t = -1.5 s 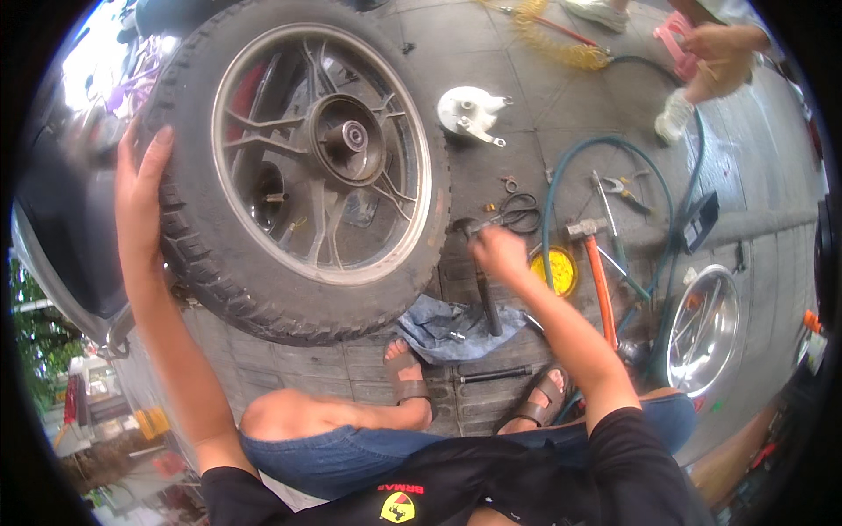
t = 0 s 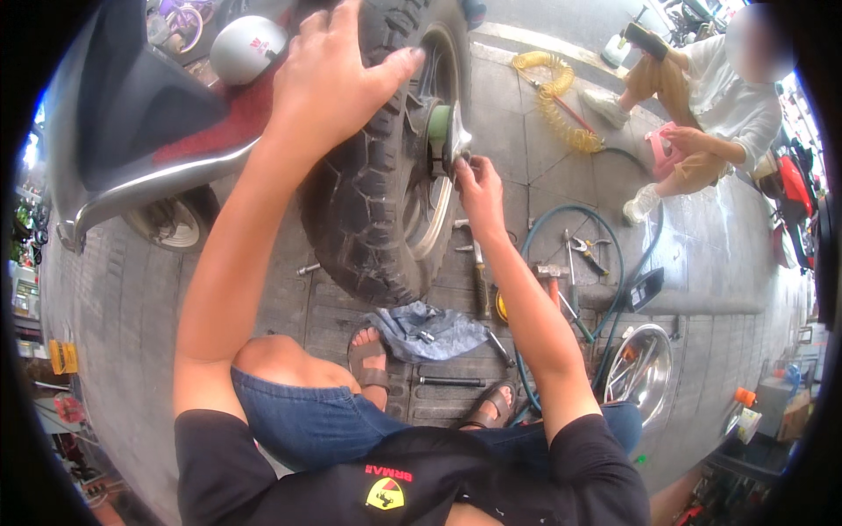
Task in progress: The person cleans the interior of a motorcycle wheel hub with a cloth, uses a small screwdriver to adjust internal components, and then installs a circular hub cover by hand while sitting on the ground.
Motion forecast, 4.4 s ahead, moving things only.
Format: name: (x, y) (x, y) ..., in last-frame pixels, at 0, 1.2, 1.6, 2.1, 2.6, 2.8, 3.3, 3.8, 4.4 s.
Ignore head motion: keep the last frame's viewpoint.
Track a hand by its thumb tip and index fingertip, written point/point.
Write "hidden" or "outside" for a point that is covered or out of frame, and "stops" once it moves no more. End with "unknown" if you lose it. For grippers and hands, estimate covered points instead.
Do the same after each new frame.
motorcycle wheel with black tire: (384, 145) (385, 124) (393, 114) (416, 109) (441, 137) (443, 133) (464, 135) (436, 124) (442, 125)
round silver hub cover: (451, 137) (416, 136) (406, 137) (436, 136) (449, 150) (443, 156) (457, 166) (416, 150) (424, 151)
black plastic tray: (643, 289) (643, 289) (643, 289) (643, 289) (643, 289) (643, 289) (643, 289) (643, 289) (655, 317)
left hand: (416, 53)/outside (357, 45)/(313, 2) (340, 47)/(309, 12) (397, 57)/outside (358, 80)/(363, 4) (340, 79)/(356, 4) (343, 75)/outside (327, 44)/outside (342, 37)/outside
right hand: (459, 161)/(463, 162) (428, 208)/(441, 146) (427, 204)/(436, 142) (443, 204)/(456, 148) (451, 163)/(474, 124) (468, 154)/(492, 124) (564, 215)/(573, 197) (611, 304)/(626, 299) (640, 342)/(648, 341)

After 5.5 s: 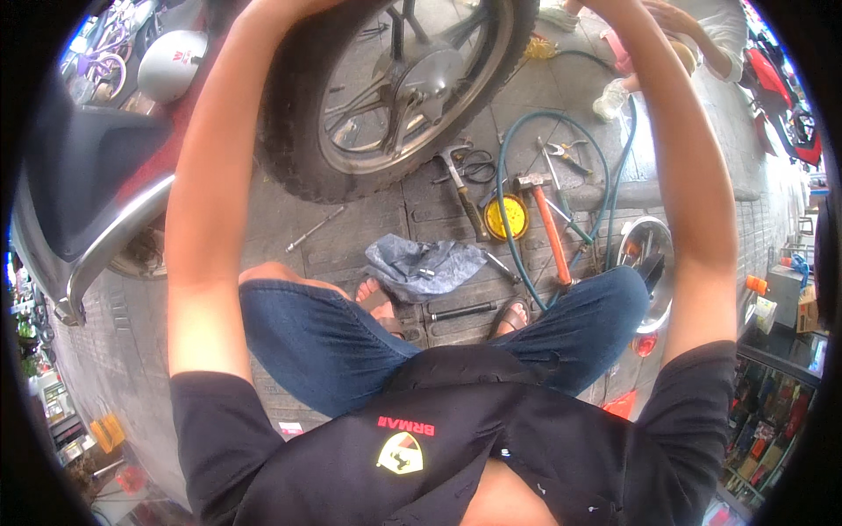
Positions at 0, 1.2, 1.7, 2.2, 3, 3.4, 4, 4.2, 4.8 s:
motorcycle wheel with black tire: (395, 72) (584, 110) (617, 121) (657, 143) (704, 199) (716, 212) (725, 230) (731, 250) (720, 315)
round silver hub cover: (432, 79) (575, 137) (615, 152) (646, 167) (691, 214) (705, 227) (711, 239) (717, 250) (725, 300)
left hand: outside (636, 57)/(629, 7) (665, 110)/(683, 63) (665, 119)/(675, 80) (715, 173)/(730, 145) (743, 189)/(756, 166) (742, 196)/(760, 189) (684, 201)/(698, 197) (525, 159)/(526, 147)
right hand: outside (710, 116)/(711, 104) (730, 141)/(732, 127) (754, 193)/(752, 185) (754, 273)/(757, 273) (779, 257)/(789, 254) (771, 244)/(788, 247) (773, 283)/(786, 292) (740, 365)/(735, 375)

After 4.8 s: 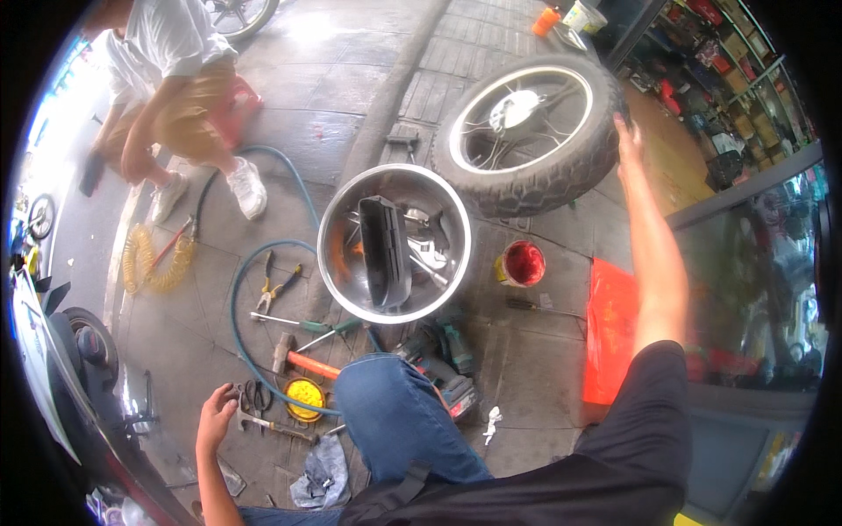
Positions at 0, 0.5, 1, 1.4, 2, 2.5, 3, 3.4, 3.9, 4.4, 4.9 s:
motorcycle wheel with black tire: (526, 134) (536, 177) (549, 178) (462, 247) stops
round silver hub cover: (514, 109) (536, 149) (537, 150) (534, 158) stops
blue-grey cloth: (321, 475) (321, 475) (321, 475) (321, 475) (321, 475) (321, 475) (323, 482) (330, 433) (238, 457) (315, 468) (268, 461)
steel socket extension bar: (277, 512) (277, 512) (277, 512) (277, 512) (277, 512) (277, 512) (277, 512) (277, 512) (277, 512) (277, 512) (288, 493)
left hand: (235, 404)/(231, 385) (236, 433)/(230, 416) (210, 458)/(202, 443) (207, 431)/(199, 415) (169, 493)/(161, 482) outside (326, 504)/(310, 493) (342, 474)/(326, 466) (262, 489)/(244, 477) (285, 514)/(270, 514) (318, 510)/(311, 504)
right hand: (616, 115)/(627, 117) (617, 211)/(598, 217) (618, 213)/(601, 222) (612, 210)/(604, 216) (533, 302)/(520, 306) (239, 355)/(238, 349) (330, 456)/(321, 451) (343, 450)/(330, 444) (252, 479)/(245, 464) (305, 491)/(293, 478) (271, 484)/(252, 477)

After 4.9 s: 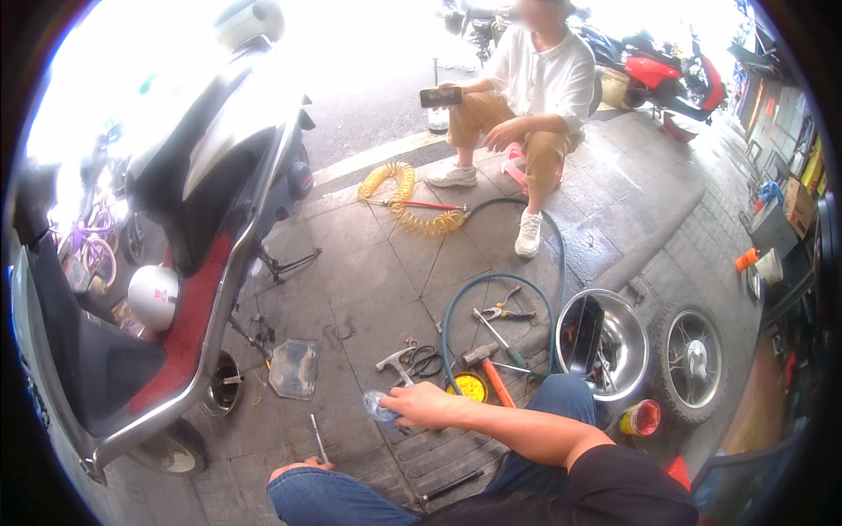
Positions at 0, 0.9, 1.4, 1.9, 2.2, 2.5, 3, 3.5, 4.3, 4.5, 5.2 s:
blue-grey cloth: (382, 408) (407, 362) (421, 346) stops
steel socket extension bar: (320, 439) (425, 414) stops
left hand: (329, 474)/(326, 464) (394, 402)/(384, 388) (399, 389)/(404, 363) (413, 414)/(415, 379) (407, 421)/(413, 389) (395, 429)/(390, 405) (390, 424)/(392, 394) (390, 424)/(387, 390) (412, 429)/(423, 397) (420, 428)/(433, 395) (419, 415)/(415, 407)
right hand: (400, 424)/(387, 405) (386, 368)/(387, 358) (410, 347)/(410, 334) (389, 364)/(398, 360) (373, 377)/(383, 372) (363, 392)/(374, 380) (359, 389)/(370, 381) (359, 380)/(371, 372) (374, 372)/(377, 374) stops

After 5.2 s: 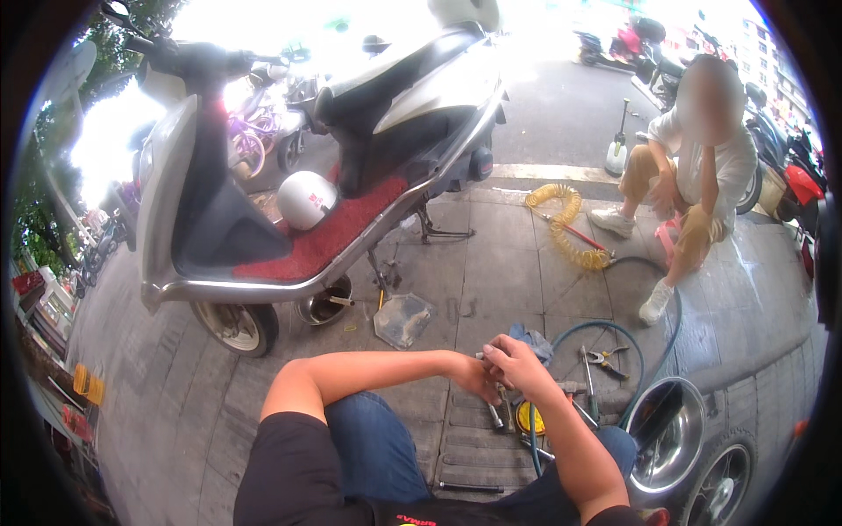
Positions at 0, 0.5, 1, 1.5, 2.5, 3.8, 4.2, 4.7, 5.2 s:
left hand: (498, 406)/(497, 399) (486, 416)/(498, 397) (485, 408)/(497, 396) (491, 409)/(496, 397) (473, 420)/(482, 403) (450, 378)/(461, 367) (456, 378)/(467, 367) (437, 365)/(442, 349) (438, 359)/(442, 343)
right hand: (488, 348)/(489, 355) (485, 354)/(489, 355) (472, 375)/(475, 366) (490, 351)/(495, 348) (459, 380)/(471, 374) (456, 395)/(461, 385) (461, 393)/(465, 385) (461, 399)/(463, 387) (462, 403)/(465, 387)

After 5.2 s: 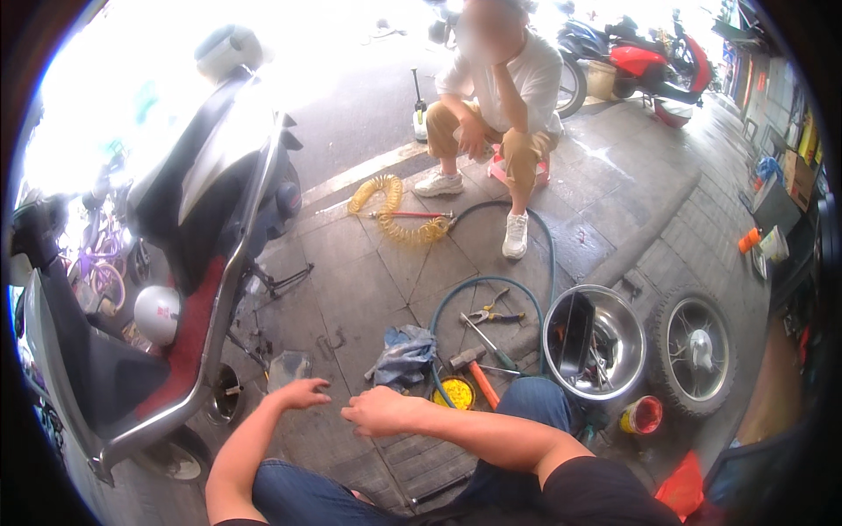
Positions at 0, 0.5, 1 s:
left hand: (328, 401)/(326, 385) (293, 401)/(288, 390) (296, 396)/(293, 384)

